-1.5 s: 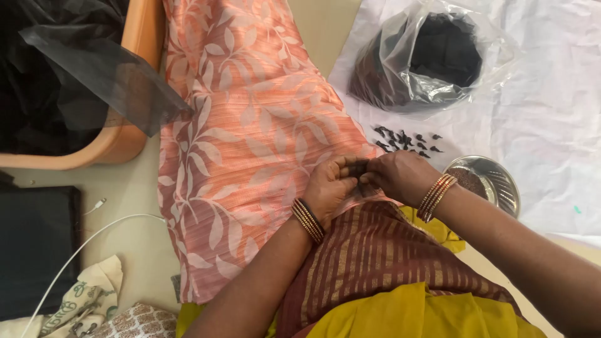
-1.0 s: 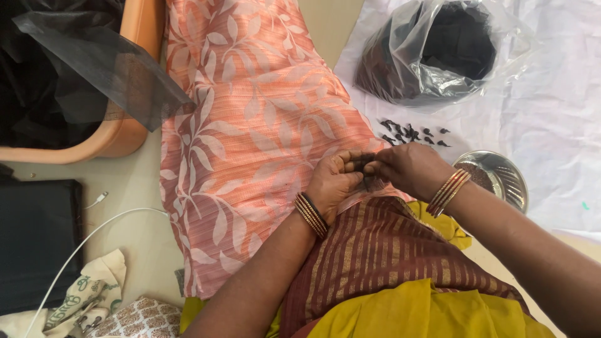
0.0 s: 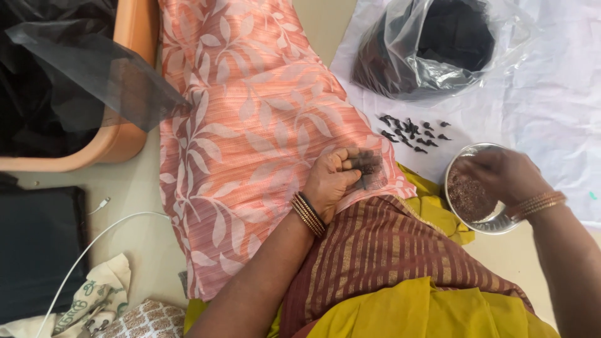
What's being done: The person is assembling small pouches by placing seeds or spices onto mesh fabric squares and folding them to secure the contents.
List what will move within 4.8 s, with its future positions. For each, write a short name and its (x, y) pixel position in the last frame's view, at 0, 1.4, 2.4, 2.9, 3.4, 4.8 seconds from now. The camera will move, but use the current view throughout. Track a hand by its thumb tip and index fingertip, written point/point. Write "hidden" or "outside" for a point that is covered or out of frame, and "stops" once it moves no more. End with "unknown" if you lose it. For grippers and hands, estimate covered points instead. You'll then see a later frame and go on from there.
black mesh seed pouch: (367, 166) (373, 174) (369, 182) stops
left hand: (359, 175)/(370, 153) (367, 174)/(360, 148) (367, 180)/(369, 165) (371, 171)/(368, 169) (371, 171)/(371, 166) (367, 181)/(365, 177)
right hand: (461, 169)/(460, 168) (386, 180)/(385, 171) (382, 178)/(384, 168) (384, 187)/(378, 175) (381, 180)/(384, 170) (387, 177)/(380, 170)

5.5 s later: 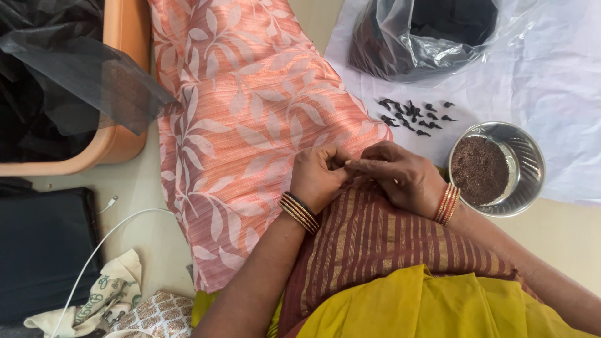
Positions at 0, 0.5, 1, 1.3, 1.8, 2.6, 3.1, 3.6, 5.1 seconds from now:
black mesh seed pouch: (350, 167) (362, 158) (362, 162) (366, 156) (365, 161) (356, 157) (363, 159) (353, 160) (358, 159)
right hand: (380, 178)/(354, 163) (376, 155)/(372, 152) (371, 161)/(366, 154) (371, 154)/(366, 148) (380, 179)/(365, 160) (382, 176)/(356, 152) (374, 159)/(377, 175) (380, 178)/(350, 154) (376, 176)/(364, 158)

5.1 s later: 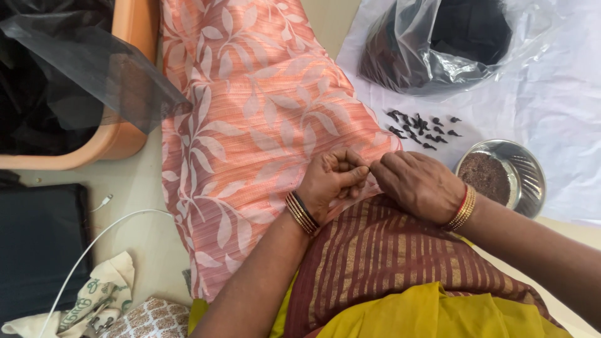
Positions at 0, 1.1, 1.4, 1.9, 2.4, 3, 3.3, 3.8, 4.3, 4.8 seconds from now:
left hand: (364, 169)/(364, 168) (363, 169)/(361, 170) (369, 170)/(372, 168) (362, 168)/(367, 167) (366, 174)/(363, 165) (374, 193)/(363, 179) (346, 155)/(362, 184) (358, 172)/(365, 179) (366, 169)/(366, 170) (366, 168)/(372, 166)
right hand: (387, 187)/(375, 168) (388, 186)/(373, 164) (386, 171)/(383, 180) (388, 175)/(371, 148) (381, 190)/(371, 171) (374, 175)/(372, 186) (380, 183)/(375, 169) (370, 192)/(368, 177) (377, 173)/(375, 177) (379, 164)/(380, 183)

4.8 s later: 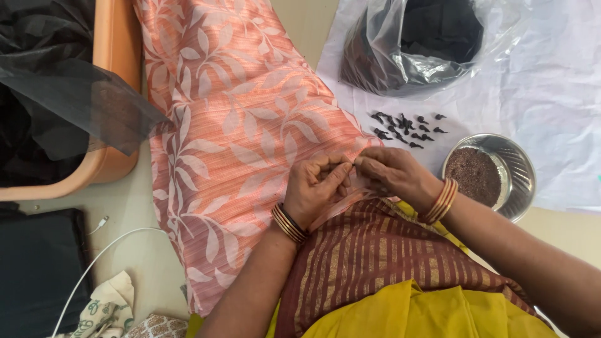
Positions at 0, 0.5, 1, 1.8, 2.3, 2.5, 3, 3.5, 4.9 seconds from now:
black mesh seed pouch: (354, 163) (360, 166) (362, 173) (427, 133) (445, 116) (444, 115) (438, 118) stops
black mesh seed pouch: (422, 119) (422, 119) (422, 119) (422, 119) (422, 119) (422, 119) (422, 119) (422, 119) (379, 154)
left hand: (347, 167)/(353, 164) (338, 172)/(343, 174) (347, 173)/(348, 173) (345, 167)/(326, 132) (335, 160)/(330, 140) (335, 159)/(331, 140) (335, 159)/(332, 143) (334, 159)/(333, 147) (372, 159)/(375, 154)
right hand: (361, 162)/(363, 180) (366, 188)/(352, 168) (361, 174)/(362, 181) (411, 134)/(411, 137) (450, 124)/(449, 128) (446, 123)/(443, 124) (456, 120)/(455, 122) (421, 124)/(420, 120) (388, 172)/(385, 146)

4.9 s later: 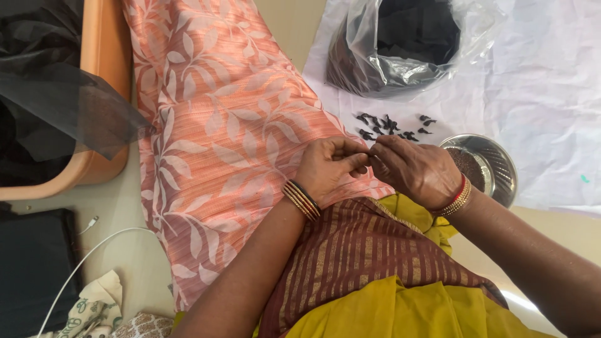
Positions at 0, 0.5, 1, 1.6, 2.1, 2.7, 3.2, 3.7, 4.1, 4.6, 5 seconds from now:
black mesh seed pouch: (369, 153) (364, 151) (367, 158) (360, 155) (366, 162) (360, 165) (362, 165) (366, 158) (406, 120) (413, 129) (413, 129)
left hand: (364, 158)/(366, 152) (358, 149)/(360, 154) (361, 160)/(359, 160) (357, 157)/(361, 162) (363, 164)/(362, 160) (358, 163)/(361, 167) (360, 165)/(357, 166) (354, 170)/(354, 147) (382, 253)/(427, 245) (331, 191)/(345, 179) (327, 185)/(340, 170)
right hand: (378, 171)/(374, 145) (385, 164)/(369, 138) (368, 163)/(363, 173) (379, 169)/(361, 145) (376, 158)/(379, 172) (383, 166)/(371, 153) (369, 180)/(365, 165) (372, 161)/(366, 172) (411, 125)/(412, 128) (418, 133)/(420, 132) (432, 35)/(437, 40)

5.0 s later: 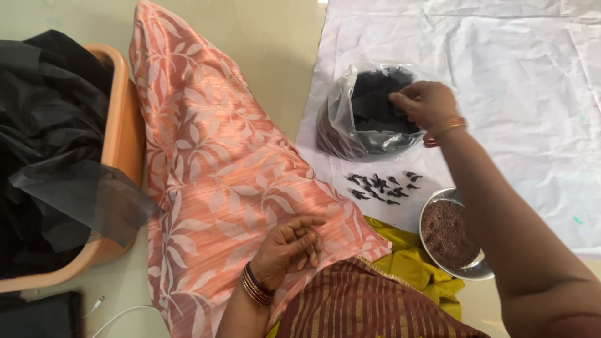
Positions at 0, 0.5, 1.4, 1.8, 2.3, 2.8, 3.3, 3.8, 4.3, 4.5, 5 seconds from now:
black mesh square: (387, 101) (388, 101) (418, 138) (390, 112) (366, 103) (370, 140) (332, 176) (334, 180) (329, 188) stops
left hand: (311, 237)/(323, 221) (307, 236)/(320, 224) (323, 261)/(326, 251) (340, 265)/(338, 250) (333, 208)/(336, 205) (329, 195)/(329, 171) (333, 182)/(333, 181) (335, 184)/(336, 177) (330, 185)/(334, 185) (329, 186)/(336, 186) (326, 189)/(335, 187)
right hand: (394, 96)/(400, 99) (400, 100)/(396, 100) (429, 141)/(426, 133) (399, 108)/(403, 90) (356, 105)/(370, 94) (382, 130)/(379, 133) (345, 179)/(345, 174) (343, 181)/(344, 177) (444, 203)/(449, 203) (427, 212)/(447, 211) (419, 210)/(423, 211)

